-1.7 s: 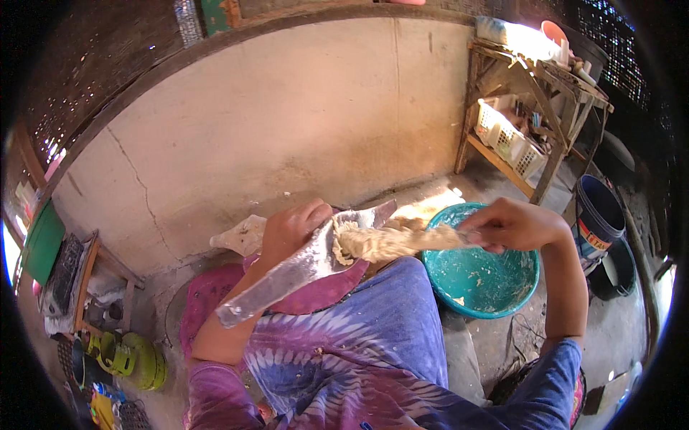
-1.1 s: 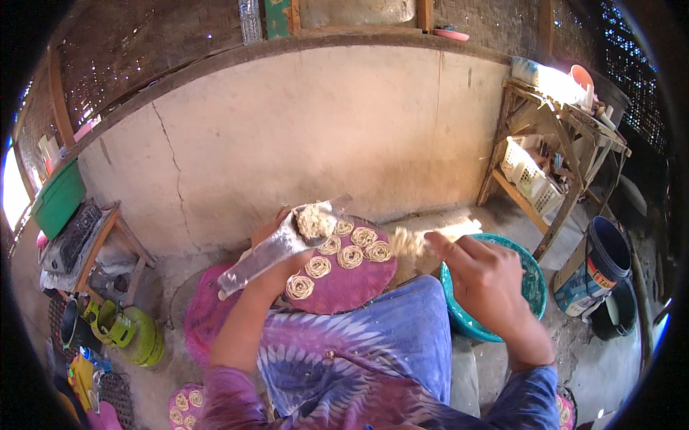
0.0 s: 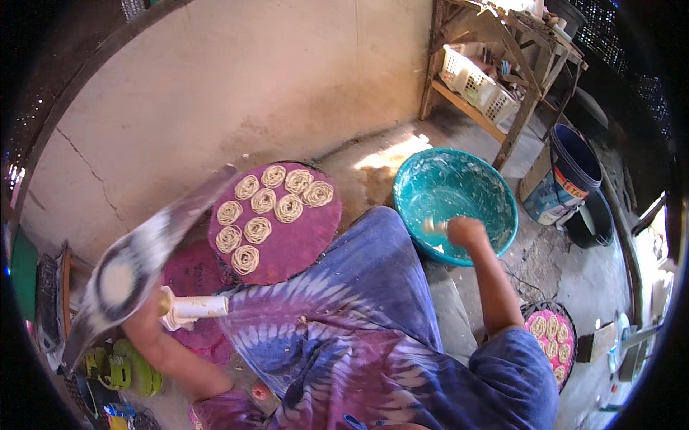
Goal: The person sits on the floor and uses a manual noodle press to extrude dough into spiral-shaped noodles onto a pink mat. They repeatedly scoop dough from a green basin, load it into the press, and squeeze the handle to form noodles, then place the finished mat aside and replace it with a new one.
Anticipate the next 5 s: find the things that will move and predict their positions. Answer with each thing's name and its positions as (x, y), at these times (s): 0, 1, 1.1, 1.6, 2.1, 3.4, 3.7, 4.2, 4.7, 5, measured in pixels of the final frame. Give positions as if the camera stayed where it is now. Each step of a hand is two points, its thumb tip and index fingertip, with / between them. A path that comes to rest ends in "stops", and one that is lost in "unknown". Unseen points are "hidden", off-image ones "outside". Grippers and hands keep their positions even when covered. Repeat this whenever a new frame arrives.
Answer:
noodle press body with dark handles and brass cylinder: (127, 274) (303, 305) (301, 310) (254, 247) (263, 234) (283, 225) (282, 216) (292, 214) (295, 209) (296, 205)
pale wooden press plunger: (185, 309) (281, 268) (276, 276) (227, 197) (252, 212) (264, 210) (269, 199) (269, 194) (286, 191) (286, 188)
dough spatula: (439, 227) (450, 255) stops
left hand: (163, 269)/(135, 238) (324, 324)/(323, 296) (334, 323)/(336, 296) (128, 194)/(175, 145) (182, 213)/(193, 200) (268, 220)/(283, 223) (269, 224)/(274, 225) (175, 185)/(217, 157) (217, 181)/(232, 171) (217, 175)/(230, 168)
right hand: (456, 233)/(454, 230) (341, 321)/(323, 239) (334, 324)/(316, 251) (344, 179)/(324, 242) (282, 201)/(308, 223) (323, 203)/(337, 231) (324, 195)/(337, 224) (341, 188)/(346, 221) (320, 185)/(346, 213) (318, 179)/(346, 208)

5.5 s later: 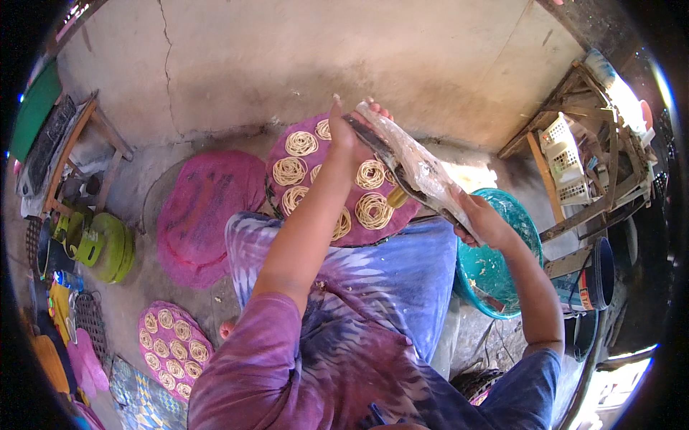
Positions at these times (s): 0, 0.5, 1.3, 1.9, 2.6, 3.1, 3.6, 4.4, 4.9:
noodle press body with dark handles and brass cylinder: (403, 181) (410, 184) (480, 206) (476, 202) (472, 200) (470, 202) (469, 205) (472, 205) (474, 206)
pale wooden press plunger: (420, 168) (431, 174) (497, 216) (492, 212) (490, 210) (486, 215) (485, 219) stops
round red mat: hidden hidden hidden (207, 266) (190, 250) (122, 169) (313, 98) (342, 158) (344, 172)
round pink mat with dark print: (209, 213) (209, 213) (209, 213) (212, 206) (213, 190) stops
left hand: (340, 99)/(370, 98) (390, 169)/(388, 181) (246, 227)/(227, 220) (185, 240)/(179, 245) (167, 240)/(160, 243) (121, 112)/(130, 93) (314, 21)/outside (385, 198)/(397, 182) (387, 225)/(397, 214)
right hand: (456, 186)/(450, 217) (462, 198)/(445, 222) (486, 244)/(457, 230) (486, 238)/(458, 224) (485, 236)/(457, 223) (482, 237)/(453, 226) (482, 238)/(454, 233) stops

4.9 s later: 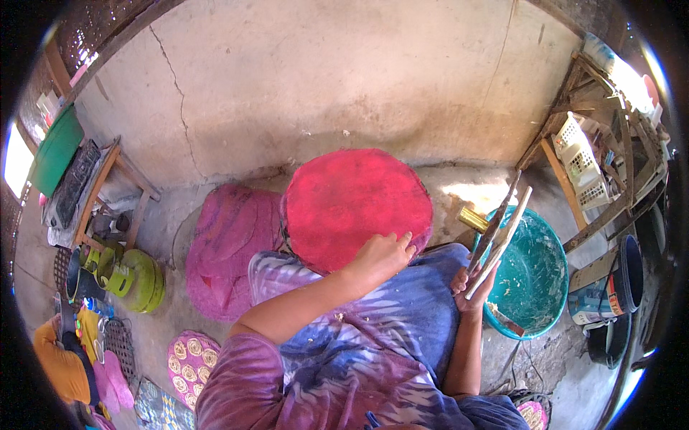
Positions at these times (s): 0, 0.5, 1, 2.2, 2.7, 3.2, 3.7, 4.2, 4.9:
round red mat: (357, 207) (352, 201) (238, 173) (209, 269) stops
round pink mat with dark print: (237, 231) (237, 231) (237, 231) (258, 214) (256, 220) (199, 210) (217, 180) (340, 185) (356, 220)
left hand: (399, 257)/(408, 245) (390, 232)/(402, 224) (192, 202)/(186, 191) (289, 240)/(286, 227) (258, 232)/(251, 228) (189, 199)/(192, 185) (252, 118)/(264, 91) (304, 115)/(310, 99) (317, 175)/(324, 164)

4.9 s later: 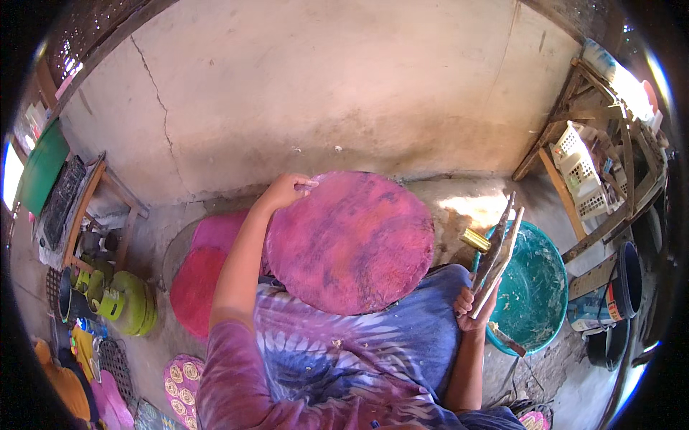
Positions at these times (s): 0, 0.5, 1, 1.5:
noodle press body with dark handles and brass cylinder: (490, 246) (444, 252) (318, 252) (313, 246)
pale wooden press plunger: (502, 261) (477, 244) (325, 230) (317, 223)
left hand: (309, 195)/(316, 183) (339, 155)/(340, 129) (234, 181)/(253, 186) (222, 180)/(238, 189)
right hand: (502, 281)/(474, 274) (486, 279)/(444, 292) (350, 229)/(360, 260) (342, 232)/(364, 241)

